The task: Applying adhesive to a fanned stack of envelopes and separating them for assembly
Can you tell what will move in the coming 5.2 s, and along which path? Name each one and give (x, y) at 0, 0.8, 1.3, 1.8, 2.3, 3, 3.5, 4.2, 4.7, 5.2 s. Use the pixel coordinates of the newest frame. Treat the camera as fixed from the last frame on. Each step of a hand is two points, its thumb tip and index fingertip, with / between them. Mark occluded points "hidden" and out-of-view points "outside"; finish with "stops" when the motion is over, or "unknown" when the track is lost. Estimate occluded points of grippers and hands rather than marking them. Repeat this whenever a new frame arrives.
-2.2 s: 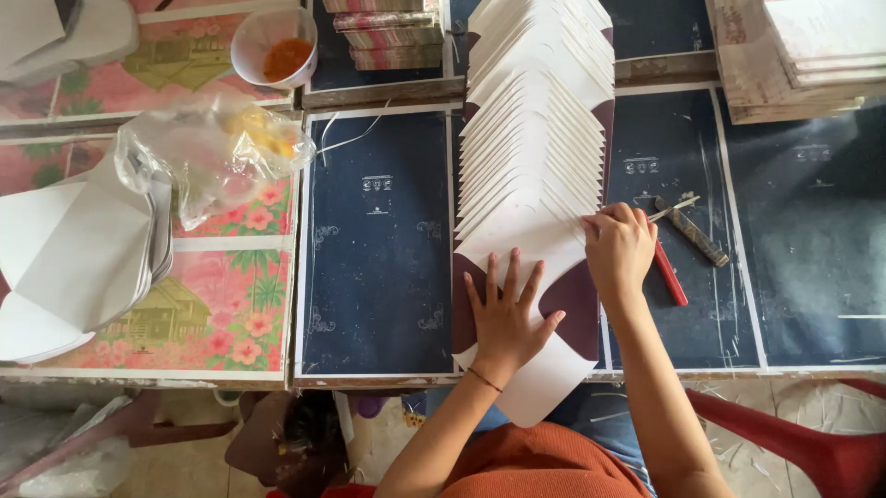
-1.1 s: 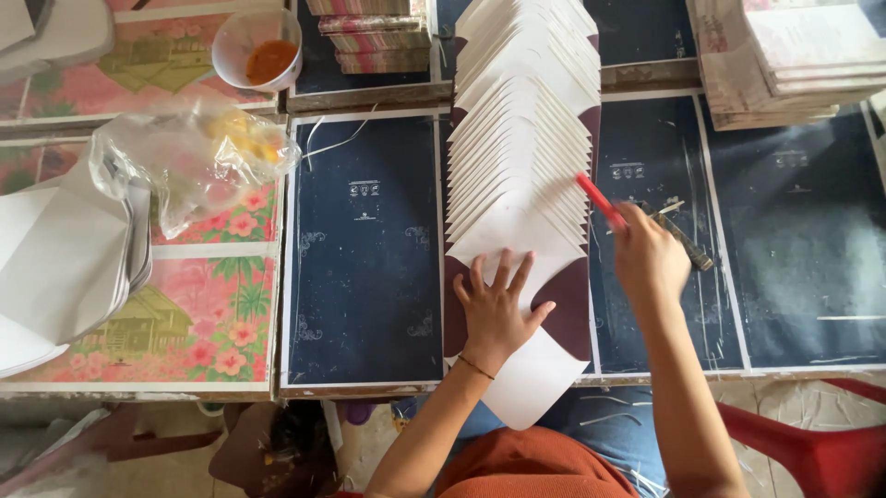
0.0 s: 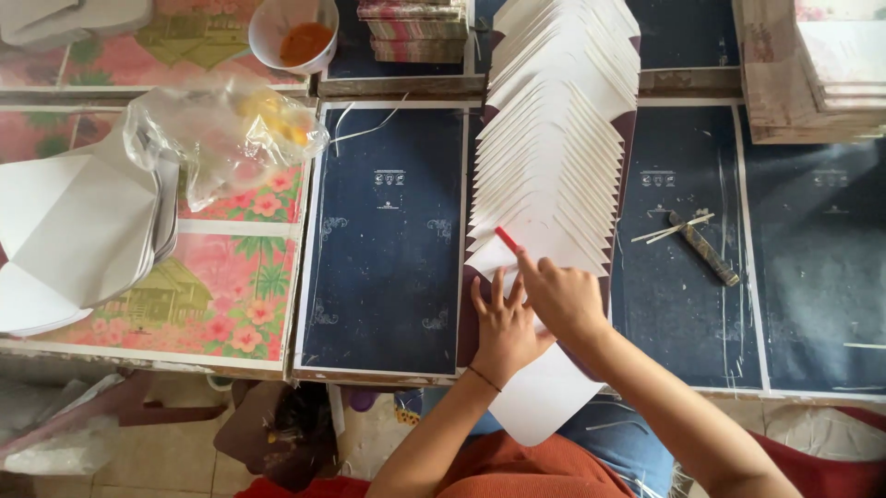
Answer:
red stick tool: (511, 243) (598, 119) (562, 63) (569, 41) outside (612, 84) (600, 92) (529, 110) (521, 95) (557, 24)
left hand: (561, 323)/(546, 279) (540, 286)/(542, 271) (543, 299)/(547, 215) (550, 276)/(553, 191) (552, 276)/(569, 172) (548, 289)/(562, 190) (545, 301)/(557, 203) (547, 314)/(562, 213) (543, 317)/(562, 219) (543, 319)/(558, 221)
right hand: (530, 288)/(519, 255) (609, 148)/(610, 133) (570, 93)/(580, 77) (582, 66)/(587, 59) (609, 20)/(594, 1) (612, 112)/(610, 88) (597, 121)/(598, 98) (543, 127)/(535, 113) (531, 111)/(534, 106) (566, 42)/(560, 31)

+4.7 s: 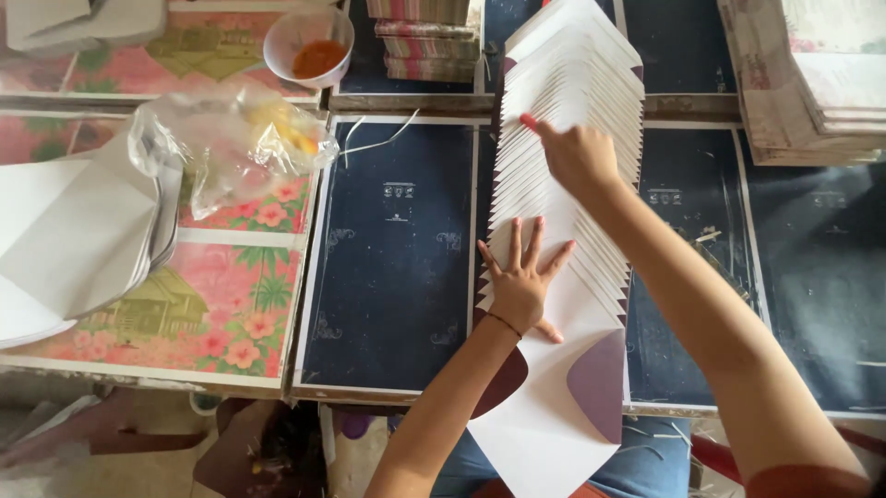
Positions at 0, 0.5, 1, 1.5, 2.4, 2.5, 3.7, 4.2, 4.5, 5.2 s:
red stick tool: (532, 123) (559, 59) (625, 106) (599, 135) (561, 185) (542, 211) (537, 118) (534, 114) (552, 112) (539, 124)
left hand: (556, 344)/(572, 244) (557, 346)/(569, 246) (564, 359)/(572, 254) (562, 365)/(570, 259) (563, 374)/(565, 271) (560, 371)/(565, 270) (561, 362)/(568, 258) stops
right hand: (538, 139)/(541, 134) (567, 76)/(561, 65) (624, 125)/(628, 109) (601, 147)/(605, 140) (566, 220)/(560, 178) (559, 228)/(561, 206) (558, 133)/(559, 130) (559, 127)/(561, 129) (561, 131)/(564, 127) (563, 139)/(563, 136)

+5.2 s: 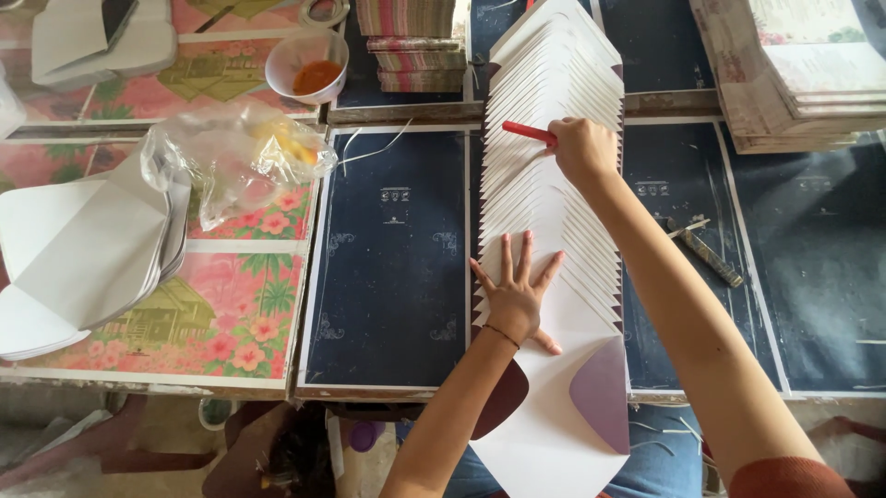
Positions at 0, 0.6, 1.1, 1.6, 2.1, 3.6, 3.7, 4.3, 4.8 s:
red stick tool: (529, 131) (540, 89) (538, 169) (586, 134) (523, 84) (688, 314) stops
dark worn flat metal tool: (706, 255) (706, 255) (706, 255) (706, 255) (706, 255) (693, 215) (696, 212) (594, 311) hidden
bunch of white tape backing strips: hidden hidden hidden hidden hidden (669, 214) (671, 213) (581, 322) (580, 212)
left hand: (557, 357)/(560, 255) (552, 350)/(560, 250) (556, 365)/(557, 261) (550, 365)/(553, 261) (556, 363)/(557, 260) (549, 370)/(541, 321) (556, 367)/(543, 325) (574, 360)/(546, 309) (572, 353)/(542, 308)
right hand: (553, 146)/(553, 142) (557, 118)/(559, 115) (551, 195)/(545, 170) (586, 148)/(593, 143) (536, 89)/(521, 77) (681, 229)/(684, 202) (694, 234)/(694, 203) (589, 340)/(594, 315) (593, 208)/(597, 194)

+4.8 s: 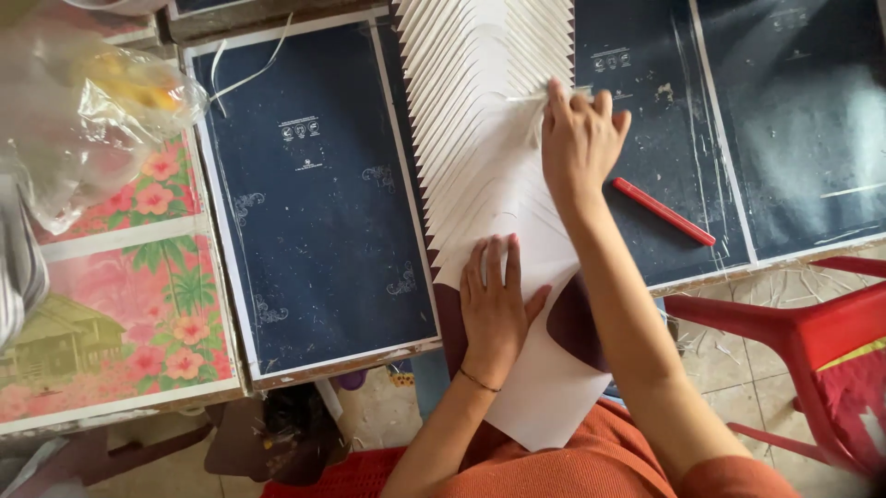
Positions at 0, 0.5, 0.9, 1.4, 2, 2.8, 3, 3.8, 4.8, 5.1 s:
bunch of white tape backing strips: (537, 108) outside (511, 95) (501, 39) (718, 12) outside outside (449, 55) outside outside
left hand: (551, 279)/(512, 237) (501, 239)/(519, 240) (516, 256)/(486, 148) (513, 194)/(484, 149) (500, 208)/(499, 137) (517, 281)/(505, 140) (520, 278)/(505, 141) (499, 215)/(500, 136) (517, 275)/(502, 140) (513, 279)/(500, 141)
right hand: (552, 100)/(555, 81) outside (531, 108)/(531, 78) (522, 57)/(527, 28) (748, 33)/outside outside outside (458, 60)/(445, 29) outside outside

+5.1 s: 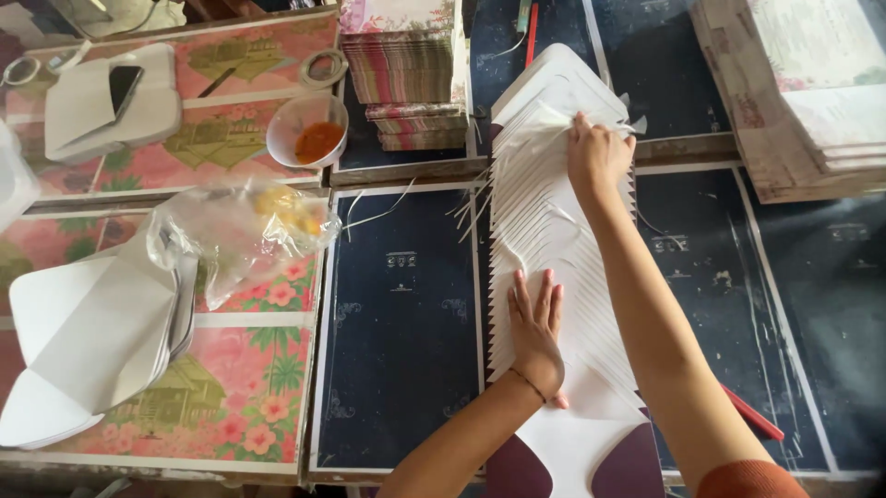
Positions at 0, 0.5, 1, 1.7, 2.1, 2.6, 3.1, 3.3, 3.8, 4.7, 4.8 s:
bunch of white tape backing strips: (565, 122) (697, 92) (540, 299) (565, 181) (531, 203) (550, 230) (560, 266) (562, 359) (514, 308) (529, 282) (590, 292)
left hand: (562, 414)/(563, 287) (563, 415)/(565, 285) (560, 400)/(554, 362) (556, 401)/(555, 367) (554, 405)/(558, 370) (555, 405)/(560, 383) (556, 416)/(560, 390) (569, 471)/(562, 438) (576, 488)/(558, 444) (580, 482)/(561, 443) (585, 479)/(565, 449)
right hand: (575, 123)/(578, 115) (735, 96)/(736, 76) (556, 330)/(521, 309) (567, 197)/(551, 183) (526, 226)/(507, 207) (546, 258)/(527, 236) (550, 305)/(532, 282) (567, 384)/(543, 359) (509, 333)/(498, 311) (527, 305)/(502, 284) (579, 317)/(563, 302)

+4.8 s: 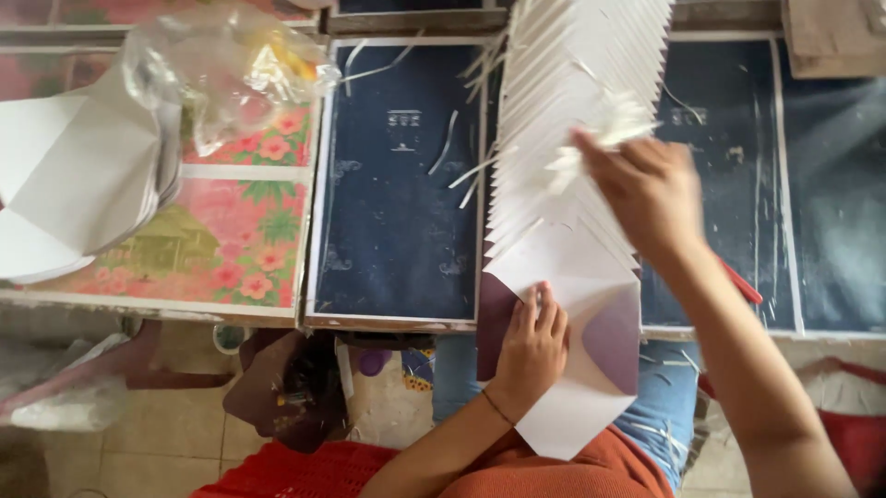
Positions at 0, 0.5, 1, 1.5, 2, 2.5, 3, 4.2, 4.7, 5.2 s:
fanned stack of white and maroon envelopes: (570, 180) (570, 180) (570, 180) (570, 180) (570, 180) (570, 180) (570, 180) (569, 169) (569, 170) (579, 134)
bunch of white tape backing strips: (606, 129) (769, 430) hidden hidden hidden hidden hidden hidden hidden hidden
left hand: (571, 326)/(556, 300) (603, 328)/(562, 273) (599, 328)/(561, 279) (590, 333)/(562, 289) (600, 318)/(562, 252) (591, 326)/(556, 259) (594, 322)/(559, 257) (598, 318)/(560, 252) (598, 316)/(561, 248) (600, 327)/(562, 256)
right hand: (590, 158)/(576, 141) (763, 441)/(758, 457) (762, 388)/(738, 343) (510, 266)/(476, 250) (569, 185)/(616, 105) (429, 109)/(420, 42) (431, 97)/(422, 50) (659, 7)/outside outside (641, 116)/(653, 49)

